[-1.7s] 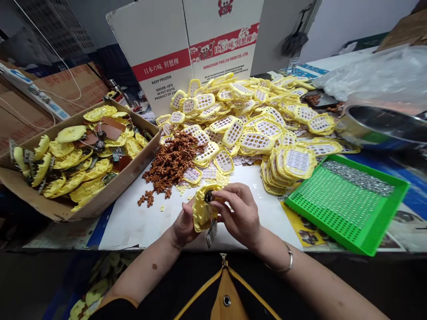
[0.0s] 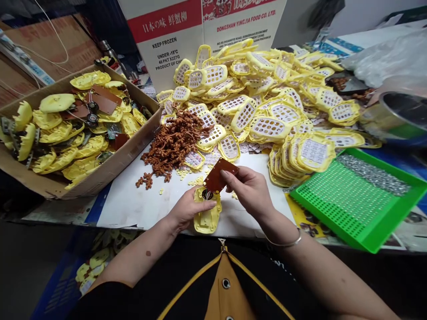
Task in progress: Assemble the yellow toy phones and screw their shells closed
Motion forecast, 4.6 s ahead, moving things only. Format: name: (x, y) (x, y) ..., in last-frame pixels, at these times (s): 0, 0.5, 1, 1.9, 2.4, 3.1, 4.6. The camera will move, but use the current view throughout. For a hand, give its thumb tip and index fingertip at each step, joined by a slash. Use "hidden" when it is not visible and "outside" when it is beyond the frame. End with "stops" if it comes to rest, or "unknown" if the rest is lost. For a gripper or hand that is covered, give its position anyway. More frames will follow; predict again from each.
yellow toy phone back shell: (207, 212) (213, 216) (213, 217) (207, 201) (199, 197) (197, 194) (194, 196)
small round black speaker: (207, 194) (213, 197) (212, 198) (198, 185) (191, 179) (192, 181) (190, 183)
green and brown circuit board: (221, 175) (221, 178) (223, 183) (210, 186) (203, 187) (201, 193) (198, 197)
left hand: (217, 202)/(213, 191) (218, 201)/(217, 197) (218, 205)/(218, 199) (206, 190)/(207, 183) (198, 185)/(198, 174) (196, 185)/(196, 176) (196, 186)/(199, 182)
right hand: (221, 172)/(224, 181) (220, 175)/(224, 179) (224, 191)/(221, 172) (206, 184)/(202, 182) (205, 184)/(208, 181) (203, 190)/(209, 187) (199, 195)/(205, 193)

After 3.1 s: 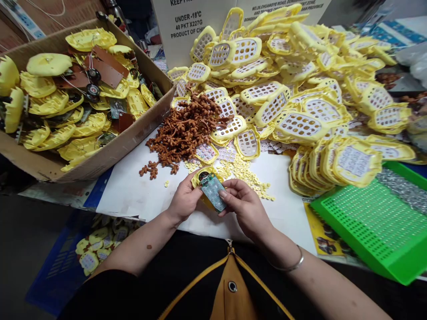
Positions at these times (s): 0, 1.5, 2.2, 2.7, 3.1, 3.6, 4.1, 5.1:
yellow toy phone back shell: (208, 193) (204, 194) (205, 197) (211, 197) (211, 196) (211, 193) (291, 227) (318, 231)
small round black speaker: (204, 177) (201, 179) (204, 181) (212, 181) (212, 180) (213, 178) (304, 214) (329, 220)
green and brown circuit board: (214, 193) (210, 196) (207, 199) (212, 198) (212, 197) (213, 195) (290, 229) (318, 235)
left hand: (209, 183)/(209, 171) (209, 184)/(211, 179) (211, 192)/(212, 179) (223, 197)/(217, 181) (222, 196)/(217, 181) (222, 196)/(216, 180) (313, 240)/(298, 214) (348, 245)/(324, 222)
right hand: (219, 191)/(223, 187) (212, 194)/(217, 192) (206, 213)/(204, 178) (213, 210)/(211, 181) (217, 202)/(212, 180) (218, 202)/(215, 178) unknown

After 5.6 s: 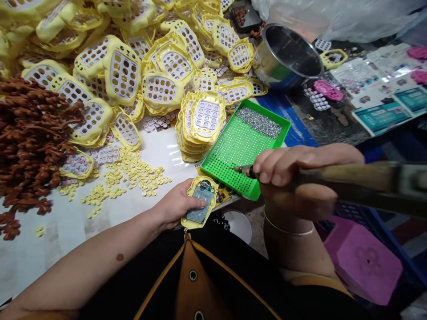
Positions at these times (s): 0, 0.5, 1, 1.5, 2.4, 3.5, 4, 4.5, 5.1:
yellow toy phone back shell: (199, 202) (198, 204) (198, 204) (198, 204) (198, 203) (200, 205) (231, 199) stops
electric screwdriver: hidden hidden hidden hidden (347, 156) (359, 165) hidden hidden hidden
left hand: (213, 206)/(207, 187) (210, 208)/(207, 189) (208, 208)/(208, 189) (209, 209)/(208, 191) (211, 205)/(207, 188) (208, 211)/(212, 192) (208, 209)/(234, 181) (217, 207)/(244, 187) (215, 210)/(241, 187)
right hand: (309, 194)/(297, 167) (242, 225)/(238, 191) (234, 225)/(230, 195) (217, 222)/(222, 195) (257, 168)/(264, 151) (289, 172)/(288, 157) unknown

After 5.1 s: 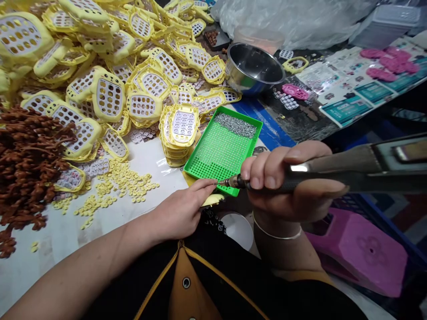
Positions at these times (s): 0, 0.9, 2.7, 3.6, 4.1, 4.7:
yellow toy phone back shell: (213, 200) (174, 198) (102, 237) (73, 244) (78, 249) (98, 246)
small round black speaker: hidden (169, 182) (95, 220) (61, 228) (65, 234) (95, 228)
green and brown circuit board: hidden (174, 199) (98, 242) (65, 251) (71, 257) (92, 252)
electric screwdriver: (327, 172) (287, 215) (256, 168) stops
brown plastic antler piece: hidden hidden hidden (61, 185) (81, 208) (93, 218)
left hand: (198, 209)/(220, 186) (183, 196)/(178, 182) (102, 239)/(104, 219) (61, 247)/(75, 223) (71, 255)/(82, 227) (95, 250)/(105, 225)
right hand: (328, 189)/(297, 171) (215, 262)/(209, 225) (118, 233)/(113, 218) (53, 175)/(68, 170) (83, 222)/(94, 220) (96, 215)/(102, 213)

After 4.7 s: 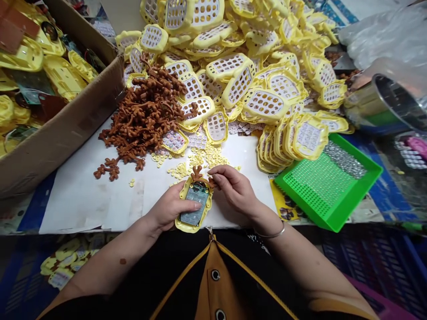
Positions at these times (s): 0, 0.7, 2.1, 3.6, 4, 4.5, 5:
yellow toy phone back shell: (194, 204) (191, 209) (195, 214) (214, 207) (219, 192) (199, 194) (196, 194)
small round black speaker: (199, 187) (198, 192) hidden (222, 187) (223, 169) (195, 167) (193, 170)
green and brown circuit board: (193, 206) (190, 211) (195, 216) (213, 209) (218, 193) (199, 195) (196, 196)
brown plastic antler piece: (203, 178) (200, 182) (210, 189) (228, 178) (227, 159) (194, 152) (192, 154)
yellow front shell with white keypad: (309, 137) (309, 137) (309, 137) (309, 137) (319, 129) (218, 183) (226, 189)
left hand: (204, 206)/(202, 188) (199, 211)/(203, 195) (205, 218)/(206, 204) (226, 211)/(223, 193) (230, 189)/(228, 183) (209, 192)/(211, 178) (203, 193)/(209, 173)
right hand: (214, 176)/(207, 177) (211, 186)/(206, 186) (206, 187)/(210, 185) (295, 161)/(301, 151) (326, 157)/(313, 150) (233, 214)/(232, 199) (247, 203)/(210, 186)

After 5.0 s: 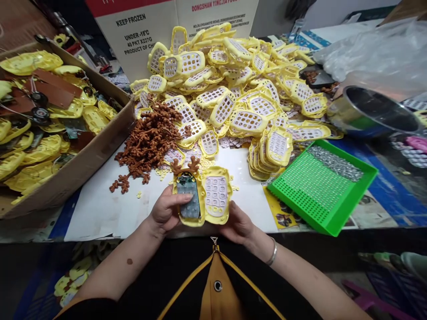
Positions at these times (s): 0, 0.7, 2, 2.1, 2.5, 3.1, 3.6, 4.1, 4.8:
yellow toy phone back shell: (189, 198) (185, 183) (200, 194) (202, 195) (204, 197) (201, 191) (214, 202) (219, 205) (213, 208)
green and brown circuit board: (189, 200) (189, 183) hidden hidden hidden hidden hidden hidden hidden
brown plastic antler piece: (185, 166) (190, 155) (191, 179) (192, 178) (196, 181) (198, 175) (227, 199) hidden hidden
yellow front shell with white keypad: (216, 195) (201, 183) (208, 192) (211, 192) (205, 207) (201, 195) (215, 200) (219, 202) (213, 204)
left hand: (193, 197)/(201, 182) (187, 174)/(189, 162) (205, 196)/(197, 183) (203, 193)/(199, 181) (203, 190)/(199, 182) (205, 194)/(200, 183) (211, 210)/(219, 198) (215, 213)/(225, 202) (216, 217)/(221, 200)
right hand: (229, 204)/(204, 193) (197, 197)/(194, 183) (203, 206)/(205, 204) (204, 203)/(204, 203) (209, 209)/(205, 204) (213, 204)/(213, 179) (217, 205)/(219, 200) (225, 207)/(226, 209) (224, 208)/(222, 202)

